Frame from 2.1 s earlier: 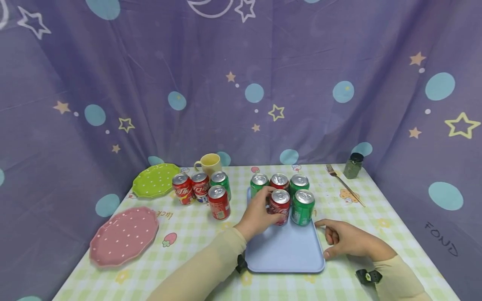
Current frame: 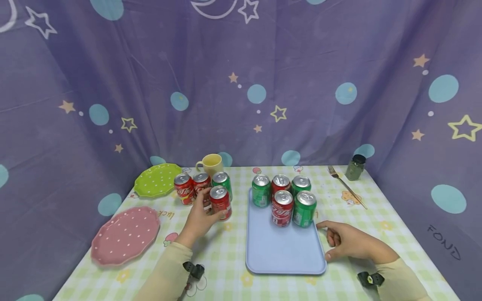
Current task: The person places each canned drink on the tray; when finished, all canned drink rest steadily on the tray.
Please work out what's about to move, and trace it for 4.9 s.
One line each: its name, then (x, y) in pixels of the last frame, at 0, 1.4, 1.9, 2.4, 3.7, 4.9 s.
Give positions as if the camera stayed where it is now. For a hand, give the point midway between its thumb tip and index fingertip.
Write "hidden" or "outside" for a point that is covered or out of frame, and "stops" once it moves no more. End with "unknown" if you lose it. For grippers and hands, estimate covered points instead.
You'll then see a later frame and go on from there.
red cola can: (221, 203) (246, 207) (261, 207) stops
red cola can with yellow print: (185, 189) (185, 189) (185, 189) (185, 189) (184, 188) (170, 168)
left hand: (214, 199) (240, 203) (256, 203) (255, 202) (177, 182) (165, 166)

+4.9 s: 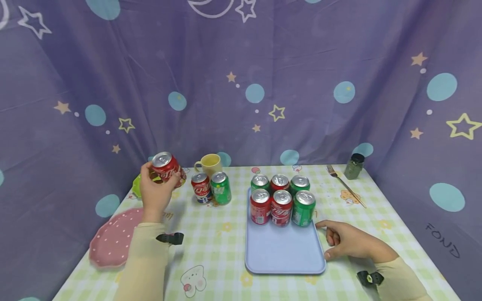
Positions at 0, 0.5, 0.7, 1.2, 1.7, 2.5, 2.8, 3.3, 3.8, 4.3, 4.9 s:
red cola can with yellow print: (168, 169) (212, 175) (242, 191) (284, 227) (305, 230) (309, 229) stops
left hand: (163, 167) (208, 175) (238, 190) (280, 225) (300, 227) (304, 224) (303, 224) (293, 216) (222, 173) (188, 173) (195, 183)

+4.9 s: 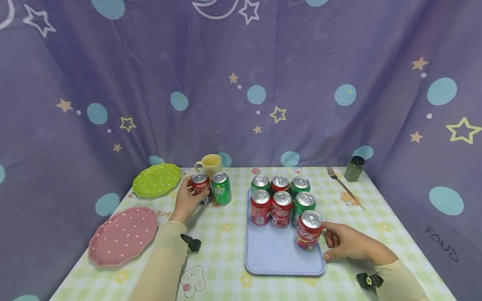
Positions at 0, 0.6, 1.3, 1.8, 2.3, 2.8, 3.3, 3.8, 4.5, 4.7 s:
red cola can with blue print: (202, 188) (186, 170) (250, 199) (276, 222) (285, 229) stops
left hand: (195, 183) (182, 166) (246, 194) (273, 218) (280, 225) (280, 223) (277, 219) (216, 176) (215, 184) (215, 185)

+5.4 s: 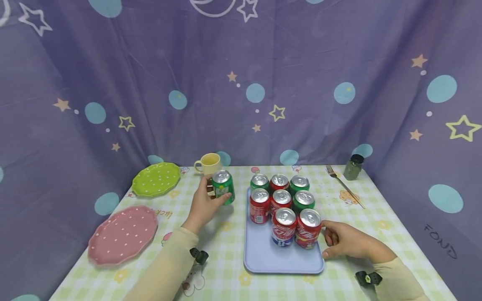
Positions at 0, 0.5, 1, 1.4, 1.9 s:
green soda can: (224, 187) (239, 214) (257, 225) (260, 225) (261, 226)
left hand: (218, 184) (234, 211) (253, 221) (254, 223) (255, 224)

